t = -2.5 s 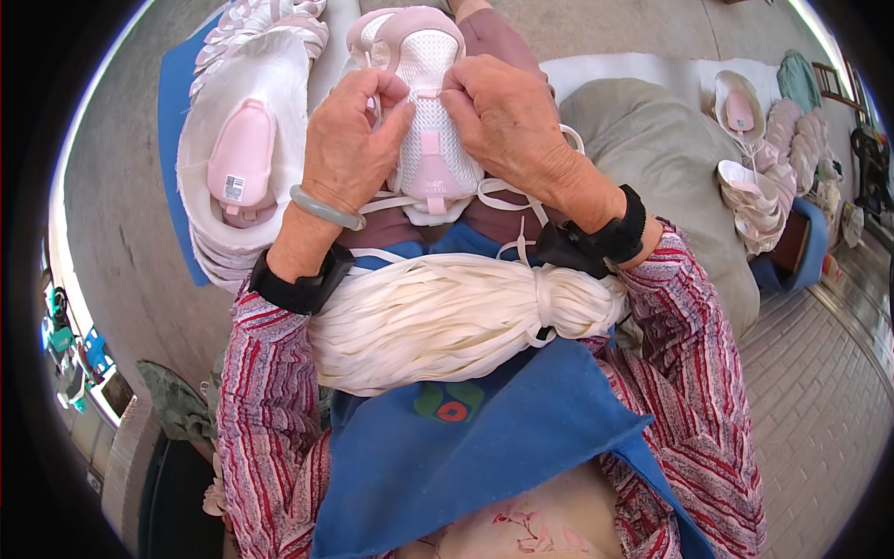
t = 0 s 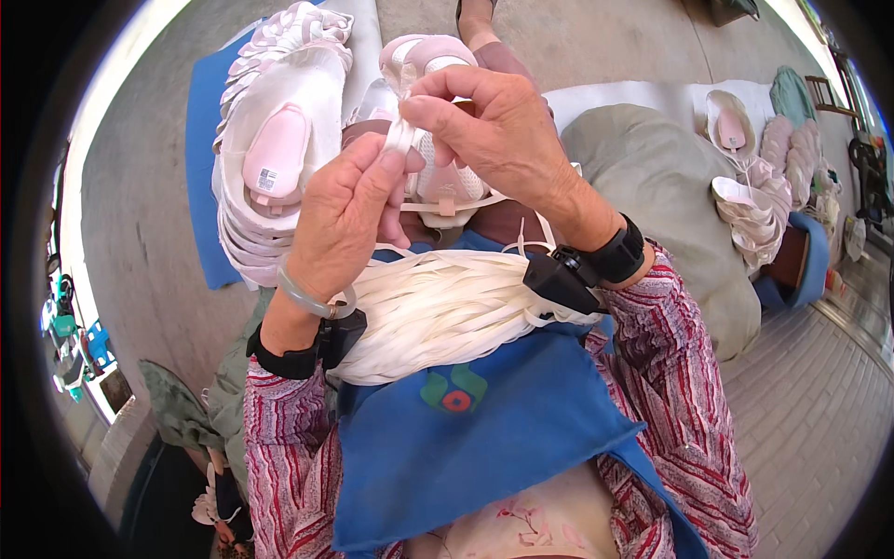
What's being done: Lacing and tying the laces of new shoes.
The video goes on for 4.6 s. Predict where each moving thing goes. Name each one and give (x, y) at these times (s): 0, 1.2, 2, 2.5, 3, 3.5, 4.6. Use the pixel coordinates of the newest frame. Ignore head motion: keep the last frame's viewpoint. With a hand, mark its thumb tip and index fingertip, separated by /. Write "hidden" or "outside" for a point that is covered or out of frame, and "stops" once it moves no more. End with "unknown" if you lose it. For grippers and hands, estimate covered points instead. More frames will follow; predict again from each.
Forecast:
single white flat shoelace: (402, 133) (239, 173) (316, 141) (409, 117) (446, 122) (445, 114) (443, 115)
right hand: (415, 108)/(412, 111) (471, 251)/(460, 235) (487, 146)/(487, 114) (437, 141)/(426, 106) (787, 92)/(766, 67) (595, 88)/(581, 62) (488, 111)/(490, 109)

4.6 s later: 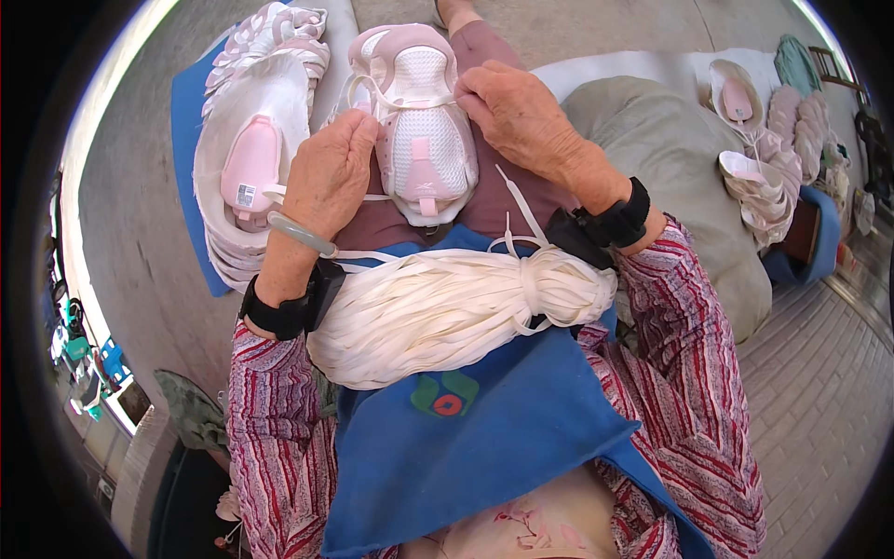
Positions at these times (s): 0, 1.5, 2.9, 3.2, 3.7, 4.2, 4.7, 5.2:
pink and white mesh shoe upper: (420, 122) (427, 124) (439, 117) (432, 115) (423, 111) (431, 116) stops
single white flat shoelace: (415, 105) (422, 103) (444, 96) (434, 94) (424, 101) (422, 115) (412, 102) (408, 100)
left hand: (374, 117)/(372, 131) (393, 96)/(387, 98) (436, 111)/(425, 107) (413, 116)/(406, 113) (404, 139)/(389, 93) (389, 132)/(393, 105) (387, 120)/(398, 91) (390, 123)/(398, 100)
right hand: (463, 95)/(466, 93) (463, 94)/(476, 98) (469, 127)/(465, 105) (467, 115)/(455, 92) (408, 168)/(410, 160) (424, 127)/(440, 118) (419, 112)/(439, 104) (418, 116)/(433, 107)

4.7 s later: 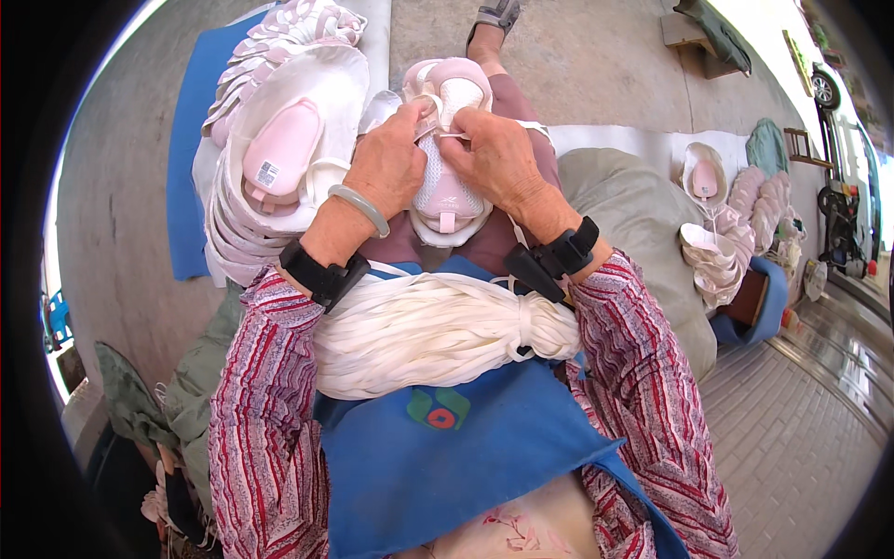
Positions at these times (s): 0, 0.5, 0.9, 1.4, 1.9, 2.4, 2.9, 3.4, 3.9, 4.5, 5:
single white flat shoelace: (439, 131) (435, 129) (437, 126) (441, 144) (454, 215) (508, 217) (508, 189) (484, 196) (453, 235) (444, 207) (443, 209)
left hand: (411, 142)/(427, 117) (414, 146)/(428, 126) (408, 146)/(421, 128) (417, 153)/(409, 139) (458, 152)/(477, 182) (567, 380)/(552, 370) (585, 394)/(565, 375) (443, 154)/(429, 172) (447, 221)/(439, 239) (420, 302)/(411, 307) (420, 306)/(410, 310)
right hand: (445, 144)/(462, 140) (439, 146)/(454, 141) (440, 152)/(447, 144) (454, 188)/(472, 190) (479, 340)/(477, 339) (478, 141)/(470, 160) (488, 190)/(482, 209) (504, 259)/(505, 284) (483, 202)/(503, 203) (495, 153)/(497, 148) (490, 128)/(493, 130)

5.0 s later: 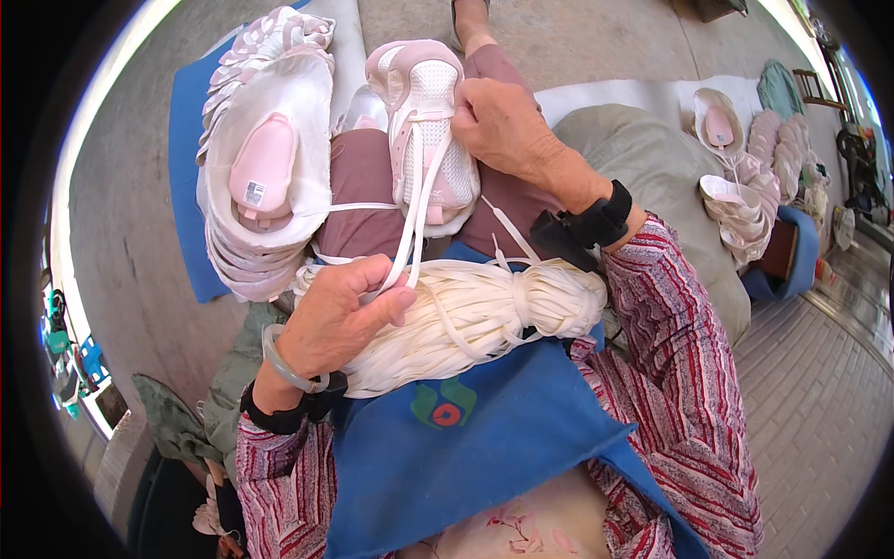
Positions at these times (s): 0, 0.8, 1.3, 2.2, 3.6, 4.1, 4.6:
pink and white mesh shoe upper: (433, 136) (432, 135) (426, 138) (432, 137) (493, 153) (455, 156) (455, 156)
single white flat shoelace: (419, 196) (334, 150) (280, 94) (236, 124) (790, 119) (469, 108) (471, 279)
left hand: (409, 299)/(402, 304) (240, 193)/(274, 235) (99, 138)/(141, 118) (78, 224)/(135, 248) (508, 78)/(505, 103) unknown
right hand: (462, 103)/(468, 104) (464, 143)/(467, 123) (461, 129)/(462, 121) (409, 121)/(406, 111) unknown

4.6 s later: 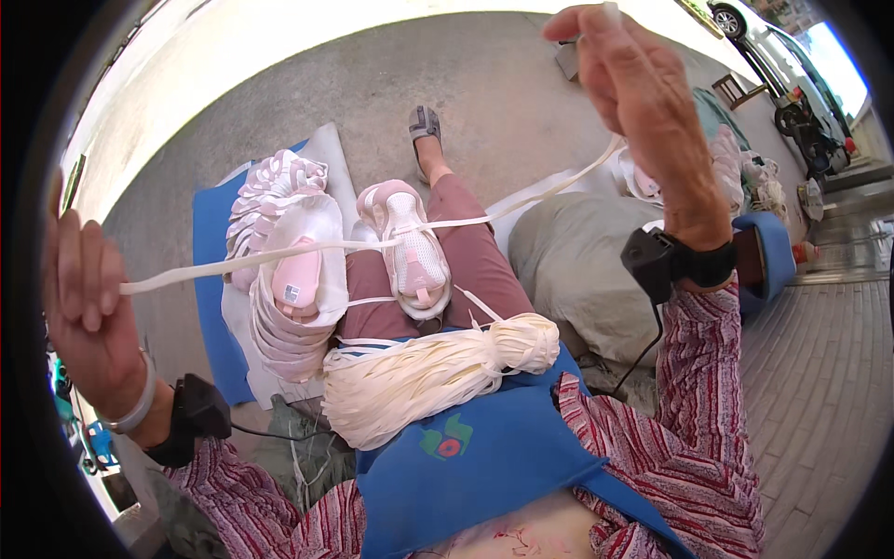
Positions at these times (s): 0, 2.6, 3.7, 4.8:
single white flat shoelace: (398, 238) (419, 215) stops
left hand: (85, 190)/(118, 137) (181, 113)/(219, 79) (406, 223)/(402, 215) (408, 222)/(400, 216)

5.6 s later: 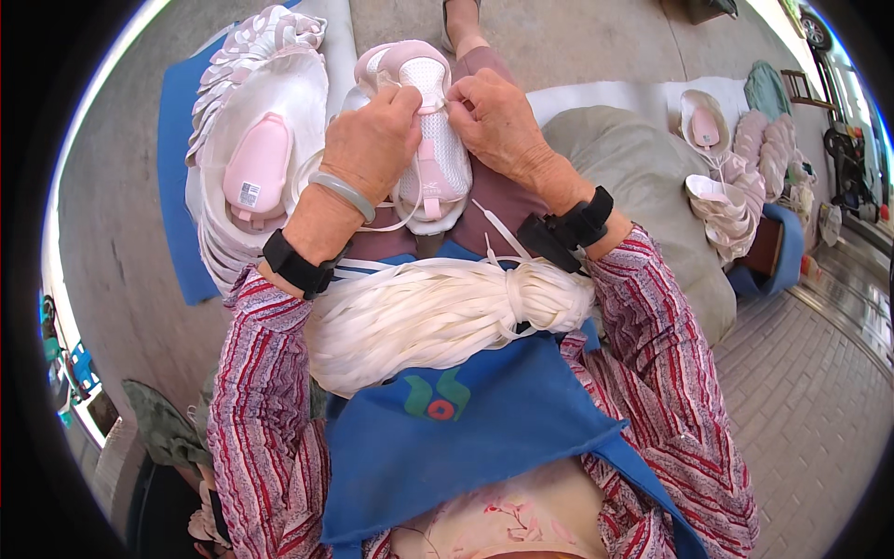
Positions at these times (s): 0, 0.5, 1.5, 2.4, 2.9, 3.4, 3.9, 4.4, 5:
single white flat shoelace: (430, 109) (433, 106) (411, 115) (430, 115) (433, 121) (418, 153) (439, 109) (425, 101) (410, 106)
left hand: (413, 116)/(410, 109) (413, 115)/(408, 108) (358, 127)/(355, 129) (425, 102)/(395, 100) (410, 119)/(378, 126) (444, 265)/(431, 265) (365, 129)/(372, 107) (374, 100)/(394, 104) (399, 99)/(411, 107)
right hand: (448, 106)/(453, 105) (449, 109)/(451, 103) (458, 103)/(456, 101) (459, 115)/(462, 127) (461, 155)/(480, 144) (464, 138)/(473, 132) (510, 90)/(506, 77) (465, 103)/(452, 112) (431, 114)/(417, 125)

